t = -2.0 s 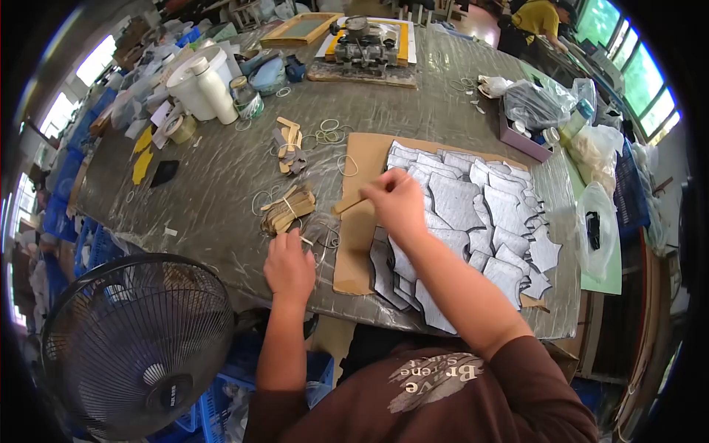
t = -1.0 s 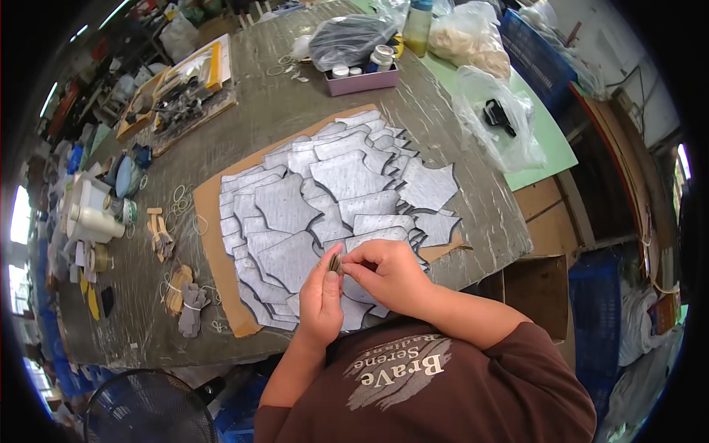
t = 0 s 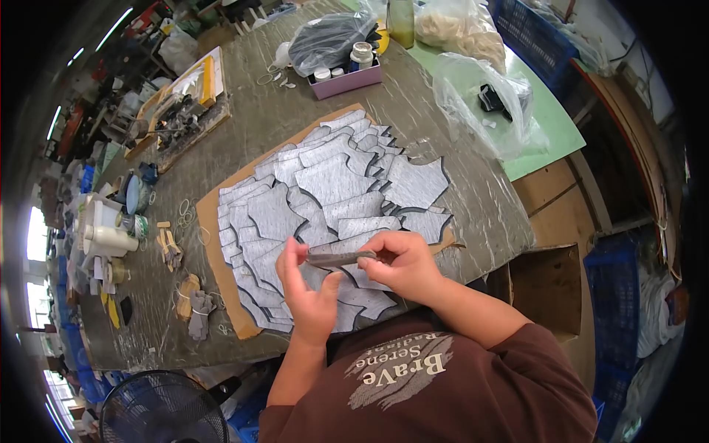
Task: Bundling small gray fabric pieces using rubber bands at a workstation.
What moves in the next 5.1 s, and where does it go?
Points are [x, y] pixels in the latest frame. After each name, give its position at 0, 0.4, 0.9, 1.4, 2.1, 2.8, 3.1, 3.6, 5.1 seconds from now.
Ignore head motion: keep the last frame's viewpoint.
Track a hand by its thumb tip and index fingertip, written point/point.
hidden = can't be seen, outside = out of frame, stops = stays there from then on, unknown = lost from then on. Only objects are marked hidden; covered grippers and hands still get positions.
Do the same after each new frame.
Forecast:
stack of tan-backed gray strips: [336, 258] [314, 269] [343, 284] [328, 291] [344, 283] [342, 280] [343, 276] [330, 272] [317, 250]
left hand: [342, 271]/[307, 237] [308, 265]/[320, 237] [332, 278]/[350, 243] [351, 301]/[334, 264] [350, 306]/[337, 250] [322, 286]/[345, 249] [349, 303]/[336, 247] [327, 268]/[346, 253] [335, 252]/[334, 252]
right hand: [359, 269]/[358, 261] [352, 282]/[346, 272] [351, 272]/[344, 265] [341, 272]/[340, 274] [352, 286]/[353, 281] [351, 282]/[351, 284] [353, 280]/[354, 276] [351, 277]/[352, 278] [395, 275]/[387, 262]

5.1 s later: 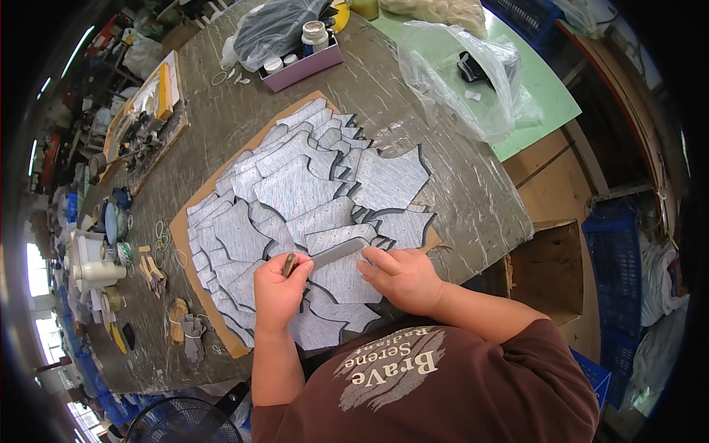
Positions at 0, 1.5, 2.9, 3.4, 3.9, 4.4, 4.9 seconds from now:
stack of tan-backed gray strips: [289, 265] hidden [339, 298] [333, 300] [283, 297] [286, 278] [294, 277]
gray fabric panel with dark edges: [346, 274] [469, 205] [460, 210] stops
gray adhesive strip: [337, 253] [460, 178] [453, 183] stops
gray adhesive strip: hidden hidden hidden hidden [334, 282] [333, 265] [332, 261]
left hand: [308, 264]/[307, 264] [358, 286]/[352, 249] [352, 309]/[349, 280] [340, 310]/[343, 285] [313, 294]/[306, 293] [306, 275]/[305, 274] [305, 271]/[301, 272]
right hand: [377, 281]/[366, 268] [480, 186]/[482, 168] [355, 299]/[354, 295] [346, 300]/[344, 303] [388, 251]/[390, 253] [371, 290]/[361, 275] [373, 289]/[365, 275]

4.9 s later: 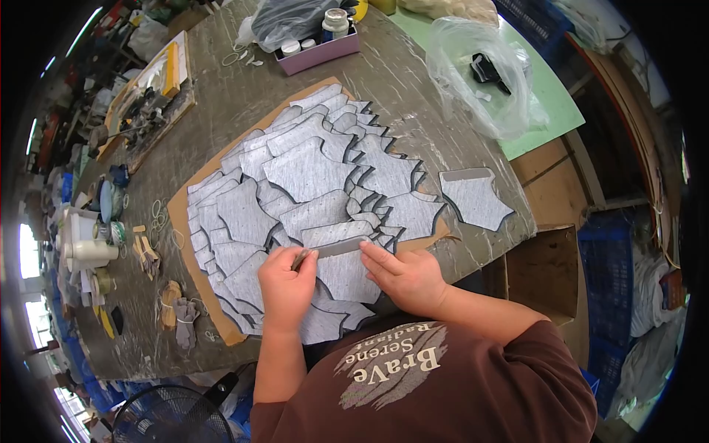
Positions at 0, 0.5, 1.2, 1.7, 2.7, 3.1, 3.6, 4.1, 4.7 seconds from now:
stack of tan-backed gray strips: [298, 261] [292, 270] [347, 260] [317, 270] [289, 233] [288, 252] [351, 278] [331, 264] [349, 261]
gray fabric panel with dark edges: [346, 274] [420, 241] [478, 202] [478, 202] [478, 202] [478, 202] [478, 202] hidden hidden
gray fabric panel with dark edges: [333, 233] [333, 233] [333, 233] [333, 233] [333, 233] [356, 260] [428, 225] [476, 201] [476, 199]
gray adhesive strip: [339, 247] [408, 219] [471, 176] [471, 176] [471, 176] [471, 176] [471, 176] hidden hidden
gray adhesive strip: hidden hidden hidden hidden [334, 232] [344, 239] [427, 198] [468, 172] [471, 172]
left hand: [310, 256]/[305, 257] [313, 266]/[311, 254] [348, 275]/[347, 246] [340, 277]/[339, 256] [308, 235]/[304, 238] [314, 249]/[308, 252] [345, 283]/[354, 265] [330, 274]/[338, 243] [348, 275]/[348, 244]
right hand: [378, 278]/[371, 262] [445, 209]/[442, 204] [361, 268]/[362, 265] [361, 270]/[365, 276] [377, 265]/[368, 248] [378, 253]/[379, 235] [456, 199]/[456, 210] [491, 165]/[487, 170] [357, 268]/[361, 266]

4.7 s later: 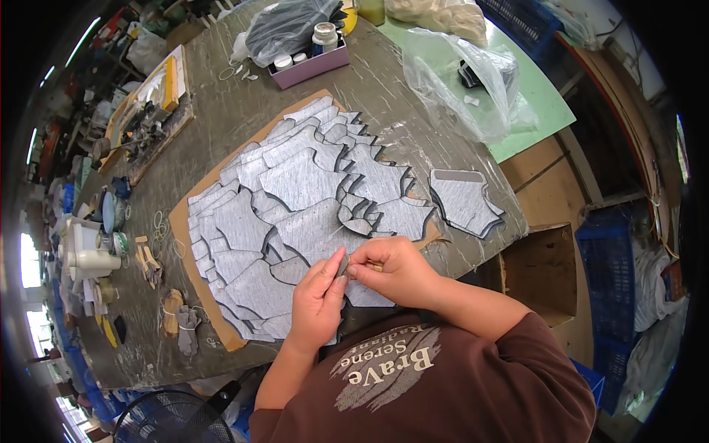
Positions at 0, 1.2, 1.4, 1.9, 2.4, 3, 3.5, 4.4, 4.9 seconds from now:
stack of tan-backed gray strips: [342, 266] [263, 226] [262, 224] [271, 225] [256, 238] [335, 263] [345, 269] [310, 294] [306, 276]
gray fabric panel with dark edges: [314, 230] [314, 230] [314, 230] [314, 230] [325, 230] [463, 201] stops
gray adhesive strip: hidden [313, 216] [311, 216] [311, 217] [313, 220] [457, 177] stops
left hand: [342, 279]/[341, 250] [283, 225]/[282, 225] [282, 226]/[281, 226] [286, 228]/[284, 228] [280, 234]/[274, 224] [333, 275]/[340, 252] [348, 283]/[348, 255] [331, 288]/[324, 285] [325, 275]/[322, 274]
right hand: [350, 273]/[354, 270] [346, 242]/[336, 226] [347, 243]/[336, 227] [352, 242]/[339, 226] [346, 212]/[346, 205] [482, 172]/[483, 167] [359, 272]/[360, 268] [389, 249]/[392, 255] [387, 283]/[376, 274]

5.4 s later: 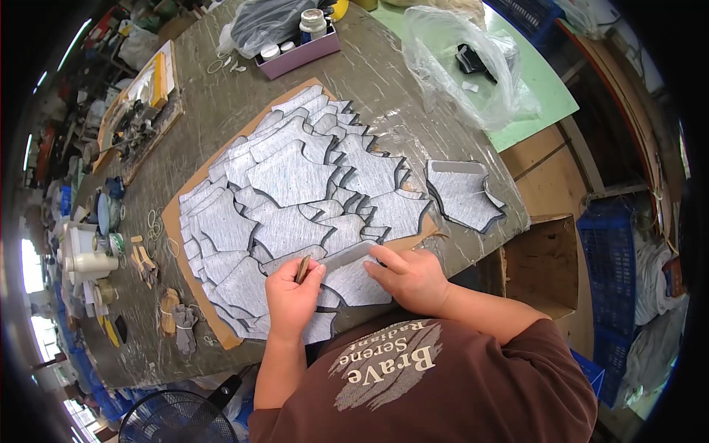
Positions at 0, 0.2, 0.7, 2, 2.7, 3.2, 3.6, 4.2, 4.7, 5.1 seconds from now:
stack of tan-backed gray strips: [302, 269] [303, 269] [297, 286] [330, 271] [307, 314] [257, 272] [257, 268] [260, 277] [322, 270] [318, 266]
gray fabric panel with dark edges: [358, 282] [358, 282] [365, 287] [463, 200] [463, 200] [463, 200] [463, 200] [463, 200] hidden hidden
gray fabric panel with dark edges: [289, 259] [289, 259] [289, 259] [289, 259] [289, 259] [289, 259] [289, 259] [309, 282] [456, 205] [461, 198]
gray adhesive strip: [347, 256] [345, 255] [352, 265] [459, 173] [459, 173] [459, 173] [459, 173] [459, 173] hidden hidden
gray adhesive strip: hidden hidden hidden hidden [326, 288] [302, 258] [301, 256] [302, 258] [444, 175] [453, 172]
left hand: [320, 267]/[318, 270] [319, 267]/[317, 269] [320, 279]/[314, 280] [329, 280]/[327, 248] [323, 304]/[315, 301] [273, 270]/[272, 268] [275, 267]/[274, 267] [276, 267]/[272, 264] [312, 271]/[313, 251] [313, 278]/[315, 250]
right hand: [387, 279]/[371, 267] [386, 279]/[372, 267] [378, 265]/[377, 249] [338, 273]/[340, 270] [339, 275]/[339, 280] [345, 282]/[323, 269] [342, 279]/[327, 268] [338, 269]/[331, 257] [475, 170]/[470, 166] [329, 279]/[331, 275]

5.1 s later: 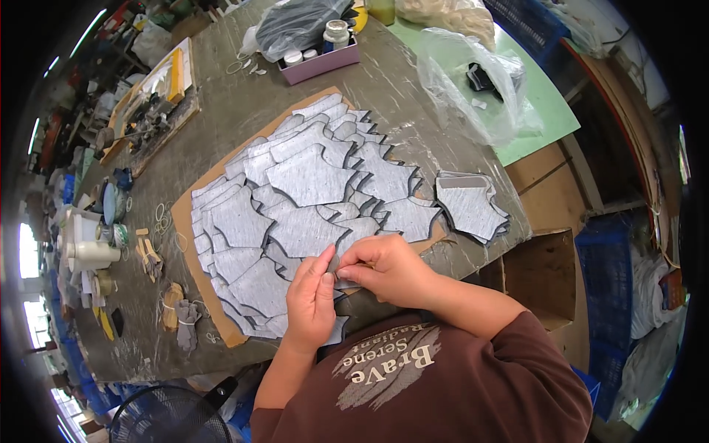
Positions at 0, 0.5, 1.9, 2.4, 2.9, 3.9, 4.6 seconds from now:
stack of tan-backed gray strips: [333, 265] [323, 282] [227, 286] [229, 294] [276, 301] [301, 259] [338, 265]
gray fabric panel with dark edges: [260, 288] [260, 288] [260, 288] [262, 292] [287, 277] [472, 215] [472, 215]
gray adhesive strip: hidden hidden [253, 271] [250, 271] [279, 258] [464, 190] [464, 190]
left hand: [328, 276]/[331, 249] [314, 283]/[321, 262] [241, 284]/[241, 284] [240, 285]/[235, 285] [293, 307]/[277, 293] [311, 265]/[311, 247] [333, 270]/[338, 250]
right hand: [344, 277]/[345, 274] [331, 276]/[333, 280] [300, 283]/[286, 271] [298, 281]/[283, 265] [314, 245]/[310, 244] [398, 214]/[386, 219] [343, 268]/[343, 269]

